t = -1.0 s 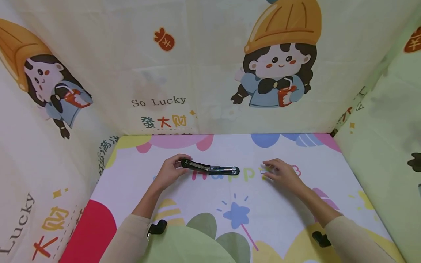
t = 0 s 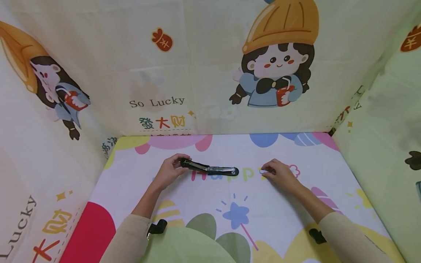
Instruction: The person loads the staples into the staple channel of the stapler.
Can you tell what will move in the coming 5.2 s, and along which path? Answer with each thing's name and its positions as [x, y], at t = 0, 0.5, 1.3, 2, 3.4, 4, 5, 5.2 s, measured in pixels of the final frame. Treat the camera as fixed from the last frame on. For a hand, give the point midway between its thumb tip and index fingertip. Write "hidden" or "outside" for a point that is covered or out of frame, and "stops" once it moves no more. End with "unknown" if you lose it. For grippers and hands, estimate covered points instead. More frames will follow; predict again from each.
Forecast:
strip of silver staples: [264, 172] [264, 171] [259, 170] [247, 166] [221, 166] [219, 167] stops
right hand: [263, 174] [264, 174] [260, 173] [247, 169] [221, 168] [219, 169] stops

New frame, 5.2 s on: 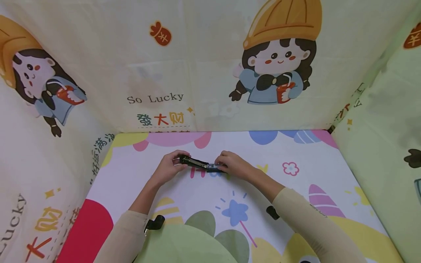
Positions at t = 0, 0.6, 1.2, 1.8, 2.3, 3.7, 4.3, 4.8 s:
strip of silver staples: [216, 165] [216, 165] [217, 166] [217, 165] [217, 166] [224, 167] [229, 167] [229, 167]
right hand: [216, 168] [215, 169] [216, 169] [217, 170] [215, 170] [226, 172] [233, 169] [238, 171]

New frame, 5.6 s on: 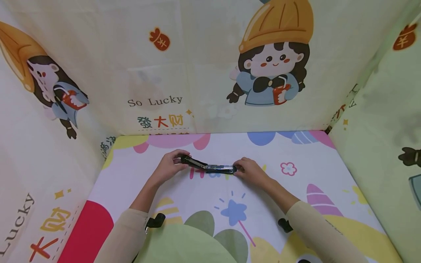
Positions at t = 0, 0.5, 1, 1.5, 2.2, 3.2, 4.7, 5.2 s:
black stapler: [209, 167] [211, 167] [216, 166] [219, 165] [221, 166] [223, 168] stops
left hand: [188, 161] [195, 158] [206, 158] [218, 160] [228, 163] [230, 166] [227, 168] [227, 166]

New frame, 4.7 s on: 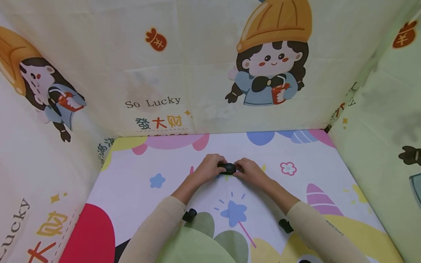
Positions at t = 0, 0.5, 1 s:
left hand: [227, 168] [226, 167] [218, 161]

